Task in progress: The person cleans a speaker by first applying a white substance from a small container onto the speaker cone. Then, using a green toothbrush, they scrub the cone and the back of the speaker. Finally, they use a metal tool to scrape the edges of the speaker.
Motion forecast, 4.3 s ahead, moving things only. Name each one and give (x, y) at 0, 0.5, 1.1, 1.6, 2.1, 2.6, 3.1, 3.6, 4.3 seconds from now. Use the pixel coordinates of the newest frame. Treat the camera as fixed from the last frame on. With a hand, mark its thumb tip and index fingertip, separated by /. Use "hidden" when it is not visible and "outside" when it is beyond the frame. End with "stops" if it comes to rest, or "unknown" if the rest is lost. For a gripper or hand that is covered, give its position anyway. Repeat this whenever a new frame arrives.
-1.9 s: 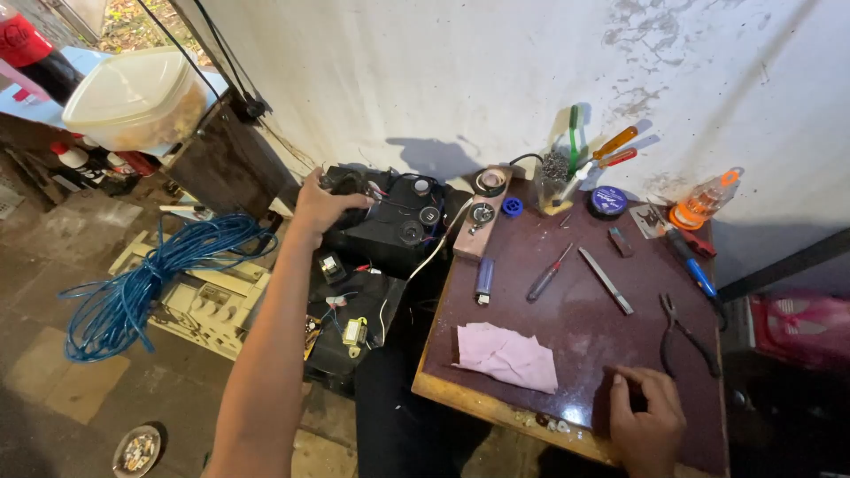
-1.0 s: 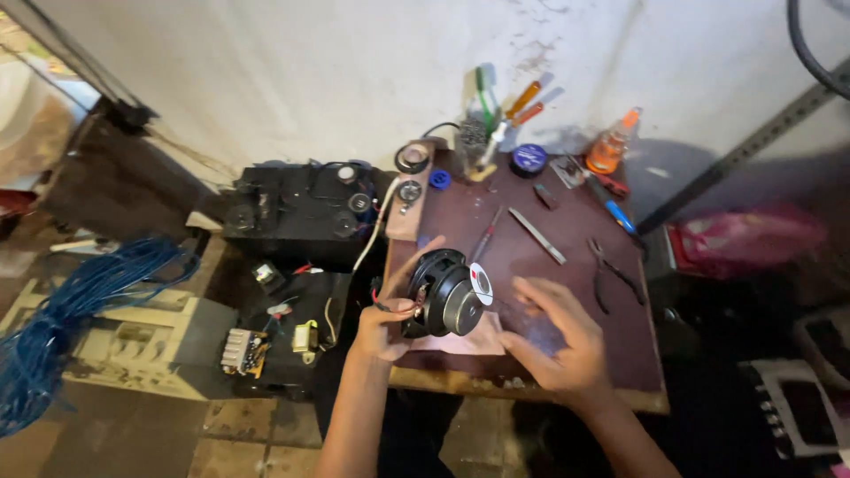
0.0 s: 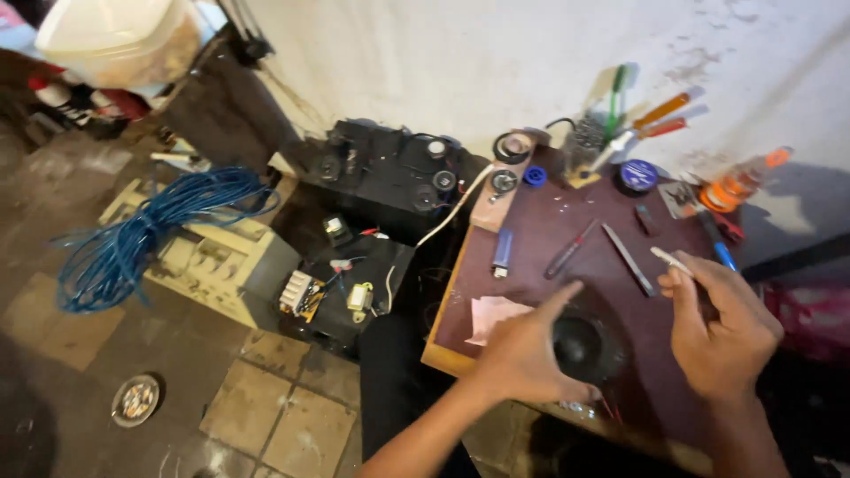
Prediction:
black speaker driver: (584, 345) (610, 376) (593, 368) (593, 368) (609, 364) (602, 347) (581, 329) (571, 320) (576, 344)
white round disc: (671, 260) (590, 298) (585, 300) (631, 336) (638, 364) (685, 358) (633, 349) (620, 341) (623, 371)
left hand: (592, 397)/(581, 279) (618, 411)/(606, 330) (582, 336)/(556, 281) (564, 337)/(561, 316) (615, 417)/(596, 310) (606, 391)/(592, 302) (551, 317)/(573, 315) (540, 305)/(574, 311) (541, 327)/(556, 328)
right hand: (682, 268)/(678, 258) (604, 314)/(605, 308) (604, 296)/(599, 289) (648, 321)/(640, 318) (648, 353)/(639, 350) (699, 353)/(690, 340) (653, 340)/(646, 329) (622, 346)/(629, 330) (626, 373)/(618, 367)

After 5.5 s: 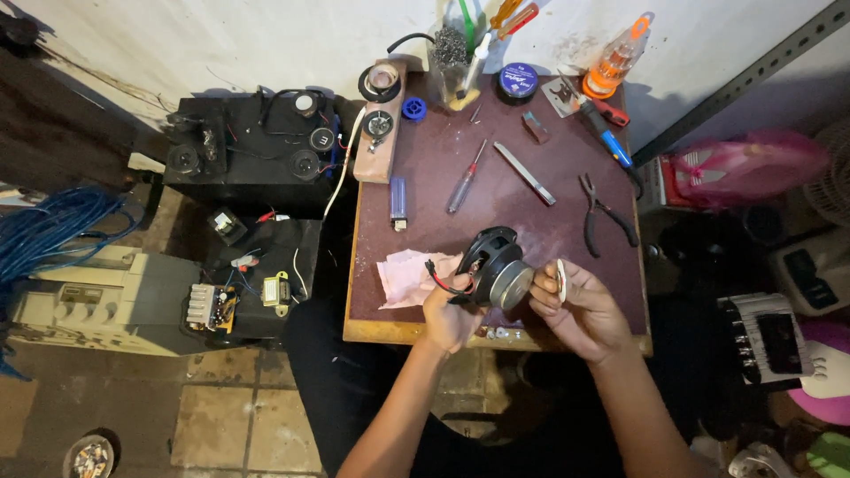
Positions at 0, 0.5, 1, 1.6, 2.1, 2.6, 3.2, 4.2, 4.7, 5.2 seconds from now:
black speaker driver: (495, 270) (494, 270) (493, 270) (541, 285) (545, 267) (532, 265) stops
white round disc: (560, 280) (535, 277) (541, 280) (611, 256) (605, 251) (555, 259) (515, 271) (518, 277) (506, 274) (495, 258)
left hand: (466, 276)/(486, 265) (466, 272)/(492, 262) (472, 273)/(493, 262) (564, 335)/(517, 224) (555, 309)/(535, 209) (544, 275)/(538, 227) (500, 276)/(522, 293) (503, 288)/(519, 293) (490, 277)/(503, 278) (474, 256)/(485, 256)
right hand: (557, 283)/(547, 270) (542, 280)/(537, 269) (533, 285)/(543, 277) (624, 261)/(622, 244) (619, 256)/(624, 238) (573, 262)/(575, 248) (523, 290)/(523, 268) (532, 293)/(521, 290) (588, 266)/(573, 260) (588, 289)/(572, 276)

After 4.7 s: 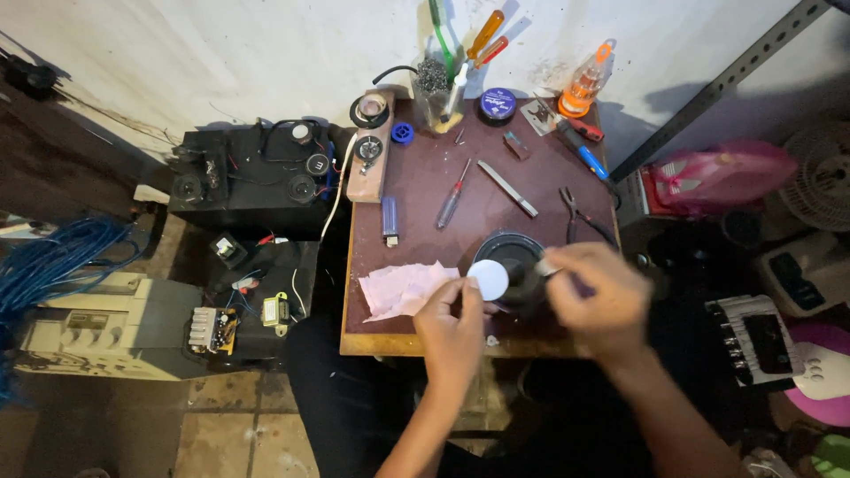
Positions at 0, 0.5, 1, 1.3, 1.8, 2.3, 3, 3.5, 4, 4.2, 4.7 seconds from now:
black speaker driver: (513, 271) (513, 271) (513, 271) (513, 271) (513, 271) (513, 271) (473, 278) (479, 280) (507, 270) (513, 271) (506, 274)
white round disc: (487, 279) (478, 266) (493, 247) (482, 251) (417, 251) (419, 252) (419, 252) (419, 252) (419, 252) (419, 252) (427, 250)
small silvery piece: (545, 268) (557, 264) (569, 260) (574, 258) (555, 260) (547, 257) (541, 263) (514, 283) (587, 255) (590, 256) (580, 259)
left hand: (472, 283)/(484, 283) (457, 264)/(469, 264) (477, 245)/(493, 253) (466, 247)/(477, 256) (408, 246)/(401, 252) (485, 284)/(464, 237) (487, 330)/(463, 228) (488, 326)/(471, 227) (523, 317)/(495, 228) (533, 322)/(503, 227) (417, 260)/(420, 244)
right hand: (561, 268)/(546, 262) (570, 293)/(555, 282) (569, 286)/(555, 270) (585, 264)/(570, 251) (561, 261)/(551, 245) (546, 256)/(538, 261) (540, 264)/(529, 254) (513, 295)/(515, 268) (587, 254)/(591, 250) (595, 256)/(597, 252) (586, 260)/(586, 254)

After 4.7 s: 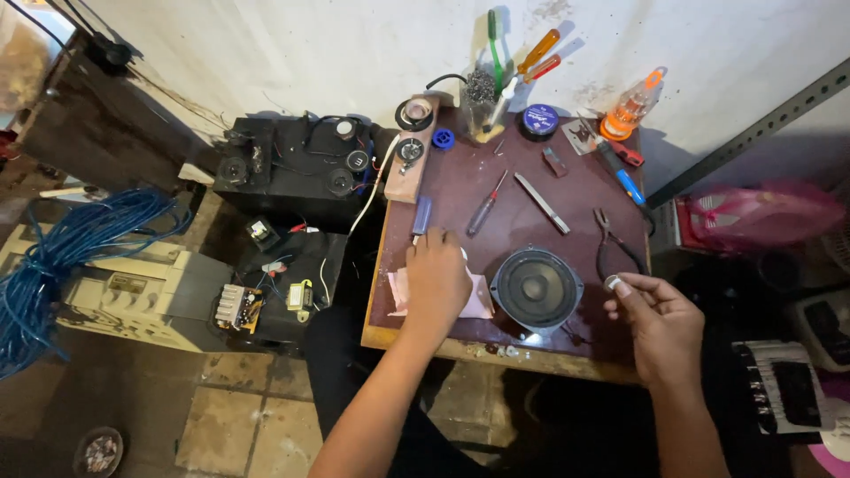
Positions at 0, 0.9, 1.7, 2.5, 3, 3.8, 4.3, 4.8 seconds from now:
black speaker driver: (535, 288) (535, 288) (535, 288) (535, 288) (535, 288) (536, 287) (530, 287) (488, 261)
white round disc: (458, 256) (500, 252) (420, 229) (293, 182) stops
small silvery piece: (612, 281) (565, 263) hidden hidden hidden hidden hidden hidden
left hand: (447, 264)/(451, 249) (498, 255)/(496, 233) (416, 230)/(412, 210) (285, 178)/(284, 191) (396, 233)/(399, 223) (478, 296)/(485, 288) (469, 287)/(477, 283) (452, 236)/(490, 233)
right hand: (619, 283)/(619, 278) (572, 265)/(573, 263) (521, 285)/(511, 279) (647, 316)/(636, 306) (532, 339)/(585, 265) (519, 332)/(516, 303) (511, 332)/(556, 242) (477, 307)/(515, 200)

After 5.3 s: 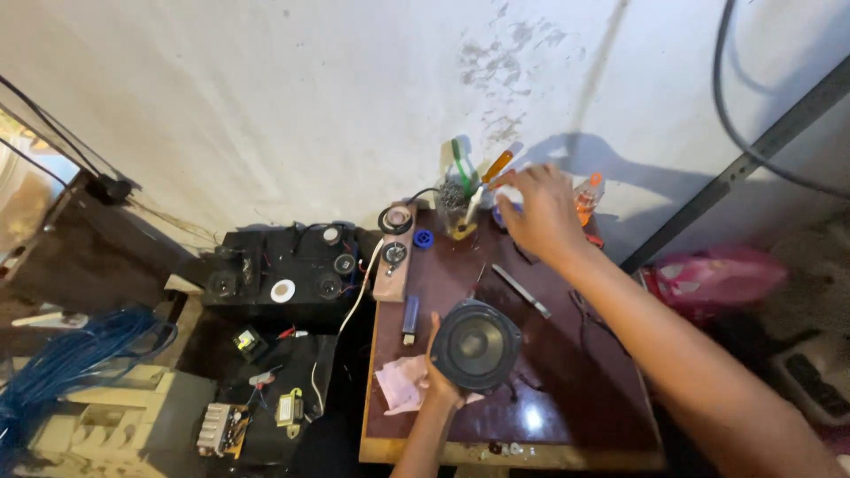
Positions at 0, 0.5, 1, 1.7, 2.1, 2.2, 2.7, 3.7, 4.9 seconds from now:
green toothbrush: (461, 166) (454, 149) (501, 150) outside (530, 401) (511, 389) (537, 362) (512, 393) (509, 340)
left hand: (439, 309)/(477, 309) (438, 315)/(476, 317) (436, 313)/(475, 317) (446, 314)/(469, 319) (451, 315)/(467, 322) (453, 314)/(469, 323) (449, 314)/(465, 317) (446, 319)/(462, 323) (454, 316)/(473, 326)
right hand: (497, 199)/(501, 189) (448, 153)/(459, 140) (568, 116)/(589, 123) outside (543, 438)/(542, 420) (534, 420)/(534, 405) (569, 389)/(558, 374) (565, 408)/(543, 386) (535, 372)/(534, 351)

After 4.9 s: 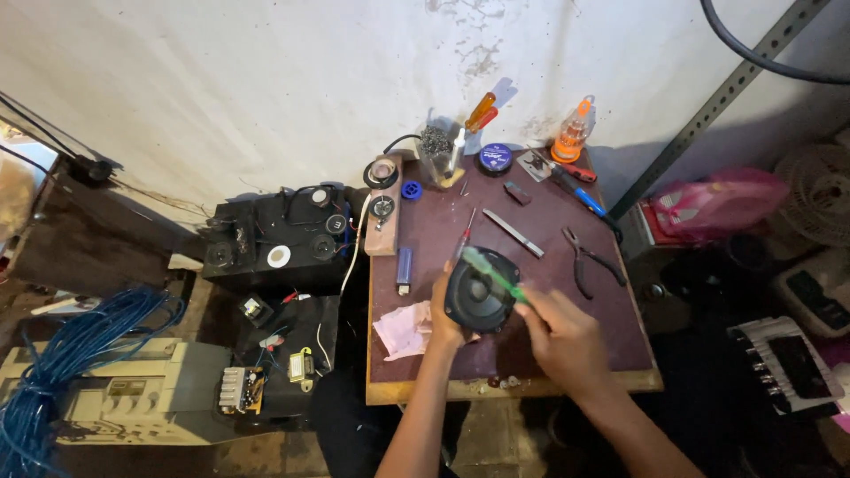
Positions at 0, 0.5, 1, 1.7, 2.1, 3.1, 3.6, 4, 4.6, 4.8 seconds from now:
green toothbrush: (501, 280) (508, 273) (532, 284) (503, 322) (504, 289) (497, 323) (520, 275) (507, 321) (479, 294) (483, 314)
left hand: (448, 264)/(467, 271) (456, 267)/(478, 271) (447, 271)/(465, 263) (433, 264)/(450, 263) (442, 272)/(440, 261) (434, 265)/(450, 265) (447, 272)/(457, 266) (447, 276)/(454, 261) (440, 278)/(453, 272) (442, 274)/(457, 271)
right hand: (526, 307)/(524, 286) (536, 295)/(530, 280) (550, 312)/(545, 294) (528, 352)/(523, 330) (525, 318)/(519, 302) (521, 356)/(516, 332) (567, 279)/(547, 275) (532, 350)/(525, 335) (502, 323)/(498, 300) (515, 342)/(507, 313)

